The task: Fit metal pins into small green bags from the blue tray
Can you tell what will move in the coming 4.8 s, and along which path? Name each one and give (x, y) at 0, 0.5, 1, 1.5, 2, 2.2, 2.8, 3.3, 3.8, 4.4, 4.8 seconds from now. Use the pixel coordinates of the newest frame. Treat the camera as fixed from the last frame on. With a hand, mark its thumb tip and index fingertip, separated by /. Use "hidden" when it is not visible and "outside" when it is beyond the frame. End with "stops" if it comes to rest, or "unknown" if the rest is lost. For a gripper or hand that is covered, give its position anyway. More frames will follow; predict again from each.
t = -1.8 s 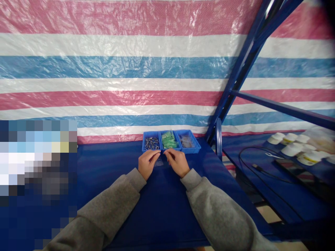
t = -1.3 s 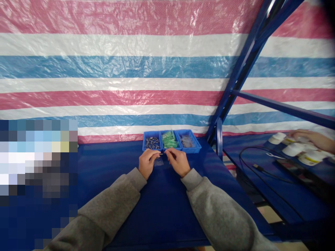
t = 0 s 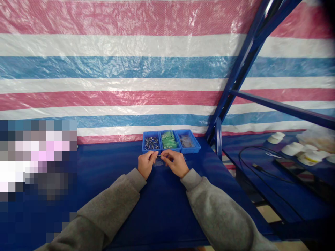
left hand: (157, 154)/(156, 160) (161, 157)/(160, 155) (157, 154)/(157, 162) (159, 156)/(160, 155) (158, 155)/(160, 153) (157, 154)/(161, 150) (157, 155)/(158, 152) (158, 154)/(159, 156) (158, 155)/(159, 154) (158, 155)/(158, 159) (157, 154)/(157, 163)
right hand: (162, 157)/(161, 157) (166, 152)/(166, 160) (163, 156)/(162, 156) (164, 154)/(164, 161) (166, 152)/(165, 158) (166, 152)/(165, 158) (162, 157)/(161, 160) (164, 155)/(162, 155) (166, 151)/(166, 158) (163, 154)/(163, 156) (163, 155)/(164, 157)

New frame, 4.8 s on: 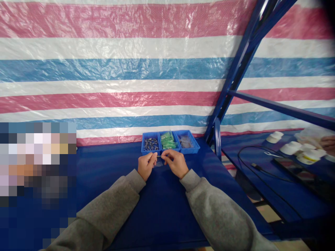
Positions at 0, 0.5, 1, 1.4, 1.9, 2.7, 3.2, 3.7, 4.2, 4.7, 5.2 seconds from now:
left hand: (156, 155)/(156, 164) (159, 158)/(159, 156) (156, 155)/(157, 157) (157, 155)/(156, 161) (156, 155)/(158, 152) (157, 156)/(159, 153) (158, 156)/(158, 160) (158, 157)/(159, 156) (158, 156)/(159, 153) (157, 156)/(157, 154) (158, 156)/(157, 156)

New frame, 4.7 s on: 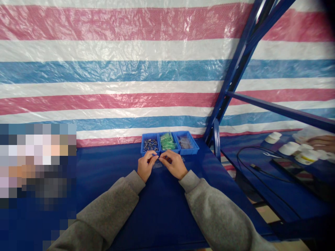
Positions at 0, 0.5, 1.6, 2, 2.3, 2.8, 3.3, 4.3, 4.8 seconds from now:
left hand: (157, 157)/(157, 155) (158, 157)/(157, 157) (156, 156)/(155, 158) (158, 157)/(157, 155) (158, 158)/(159, 156) (156, 157)/(157, 156) (156, 157)/(160, 152) (158, 158)/(158, 158) (156, 158)/(155, 165)
right hand: (161, 159)/(160, 160) (163, 156)/(162, 160) (161, 157)/(161, 159) (163, 155)/(162, 159) (162, 155)/(163, 162) (166, 152)/(165, 159) (166, 152)/(165, 158) (162, 157)/(162, 159) (160, 160)/(159, 163)

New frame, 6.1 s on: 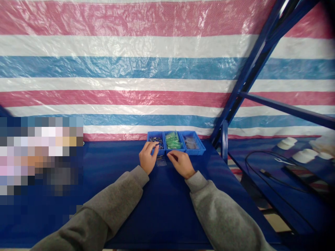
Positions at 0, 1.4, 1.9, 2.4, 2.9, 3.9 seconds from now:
small metal pin: (158, 144) (158, 150) (159, 150) (159, 150) (165, 153) hidden
small clear plastic bag: (162, 163) (162, 163) (163, 166) (163, 164) (167, 154) (165, 152)
left hand: (158, 148)/(160, 144) (159, 152)/(160, 150) (159, 152)/(160, 150) (159, 152)/(160, 151) (163, 156)/(165, 153) (165, 157)/(163, 158)
right hand: (168, 155)/(167, 158) (163, 165)/(162, 160) (165, 166)/(165, 164) (166, 162)/(165, 164) (170, 153)/(169, 155) (168, 154)/(169, 157)

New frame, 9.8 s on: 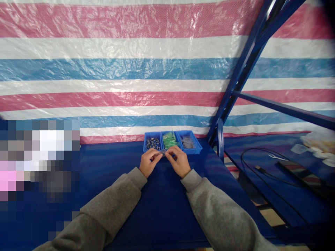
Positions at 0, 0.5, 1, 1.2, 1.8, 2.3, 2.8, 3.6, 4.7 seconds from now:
small clear plastic bag: (163, 152) (162, 153) (161, 153) (161, 153) (162, 153) (162, 153) (161, 153) (160, 153) (176, 141)
left hand: (162, 156)/(162, 157) (159, 154)/(160, 152) (158, 153)/(159, 155) (158, 153)/(159, 154) (161, 156)/(160, 154) (160, 155)/(159, 151) (159, 156)/(159, 151) (158, 156)/(159, 151) (158, 154)/(157, 149)
right hand: (167, 154)/(166, 155) (167, 155)/(167, 159) (164, 157)/(164, 158) (164, 157)/(164, 159) (165, 156)/(165, 159) (164, 156)/(165, 160) (164, 156)/(164, 160) (163, 157)/(163, 161) (176, 145)/(176, 147)

